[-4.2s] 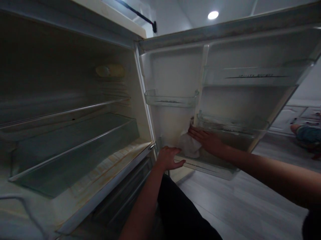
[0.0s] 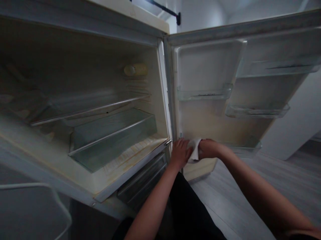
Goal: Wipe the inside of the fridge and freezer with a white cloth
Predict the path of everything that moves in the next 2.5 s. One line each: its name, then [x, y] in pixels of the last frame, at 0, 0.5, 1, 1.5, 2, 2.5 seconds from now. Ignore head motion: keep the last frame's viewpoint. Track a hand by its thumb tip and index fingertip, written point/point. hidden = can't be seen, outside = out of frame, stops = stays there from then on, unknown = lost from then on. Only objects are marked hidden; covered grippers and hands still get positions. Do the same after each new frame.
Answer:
white cloth: [194, 149] [201, 151] [208, 153] [246, 155] [233, 169] [249, 154]

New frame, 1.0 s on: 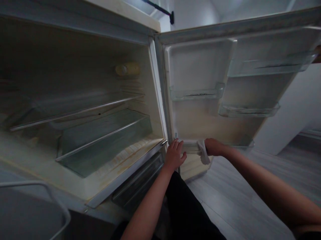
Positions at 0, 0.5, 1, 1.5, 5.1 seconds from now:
white cloth: [203, 152] [240, 152] [228, 167] [243, 151] [154, 190]
white fridge door with shelves: [221, 93] [223, 94] [222, 93] [219, 94] [91, 86]
left hand: [184, 152]/[183, 141] [186, 151]/[183, 141] [185, 151]/[182, 142] [187, 150]/[184, 141] outside
right hand: [207, 153]/[206, 151] [239, 155]/[236, 151] [239, 155]/[229, 158] [247, 142]/[241, 141] [145, 202]/[152, 167]

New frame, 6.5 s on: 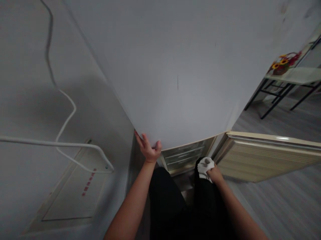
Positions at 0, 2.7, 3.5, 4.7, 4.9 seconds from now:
white cloth: [205, 168] [213, 191] [213, 187] [212, 167] [185, 157]
white fridge door with shelves: [181, 60] [182, 84] stops
white plastic freezer drawer: [184, 151] [189, 148] [199, 162] [192, 162] [195, 160]
left hand: [160, 142]/[141, 133] [185, 144]/[185, 143] [200, 177]/[201, 179] [180, 172]/[175, 166] [180, 173]/[176, 168]
right hand: [207, 170]/[205, 166] [216, 189]/[216, 189] [217, 187]/[215, 186] [211, 170]/[207, 160] [186, 160]/[183, 155]

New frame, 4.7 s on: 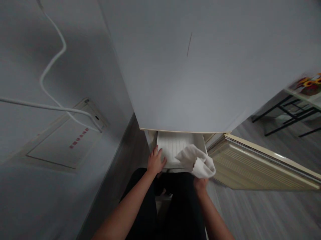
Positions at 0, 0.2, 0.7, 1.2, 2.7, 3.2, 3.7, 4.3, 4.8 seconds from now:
white cloth: [197, 162] [174, 146] [164, 143] [171, 146] hidden hidden [174, 159] [152, 156] [154, 156]
left hand: [165, 157]/[162, 150] [165, 158]/[162, 152] [163, 159]/[161, 156] [164, 159]/[162, 156] [162, 157]/[161, 150] [163, 157]/[161, 148] [162, 157]/[160, 148] [152, 167]/[148, 160] [148, 181]/[147, 172]
right hand: [194, 164]/[195, 154] [174, 148]/[174, 143] [167, 143]/[169, 135] [166, 152]/[174, 139] unknown

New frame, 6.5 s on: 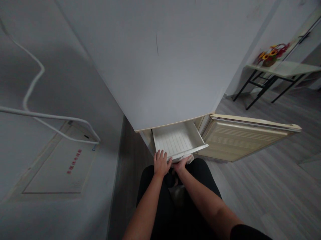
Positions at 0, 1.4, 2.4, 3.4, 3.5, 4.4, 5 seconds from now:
white cloth: [189, 159] [195, 157] [194, 158] [193, 158] [193, 158] [194, 160] [202, 151]
white plastic freezer drawer: [178, 140] [179, 141] [176, 136] [171, 130] stops
white plastic freezer drawer: hidden hidden hidden [174, 138] [174, 139] [177, 149] [176, 147]
left hand: [171, 158]/[168, 153] [179, 154]/[183, 156] [175, 141]/[179, 142] [168, 136]/[169, 137] unknown
right hand: [189, 154]/[175, 147] [193, 159]/[195, 160] [195, 159]/[192, 154] [194, 158]/[192, 156] [194, 158]/[191, 156] [195, 158]/[192, 156] [201, 149]/[198, 150]

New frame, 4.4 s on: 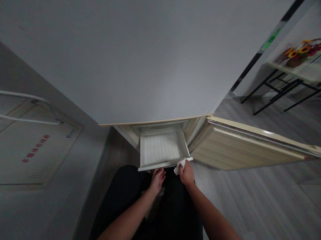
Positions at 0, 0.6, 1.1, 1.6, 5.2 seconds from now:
white cloth: [180, 167] [190, 158] [156, 148] [167, 141] hidden
left hand: [165, 167]/[161, 168] [154, 170]/[151, 163] [153, 173]/[152, 165] [156, 175]/[153, 166] [153, 168]/[150, 162]
right hand: [181, 165]/[179, 161] [189, 157]/[187, 155] [146, 150]/[147, 144] [166, 148]/[171, 135] unknown

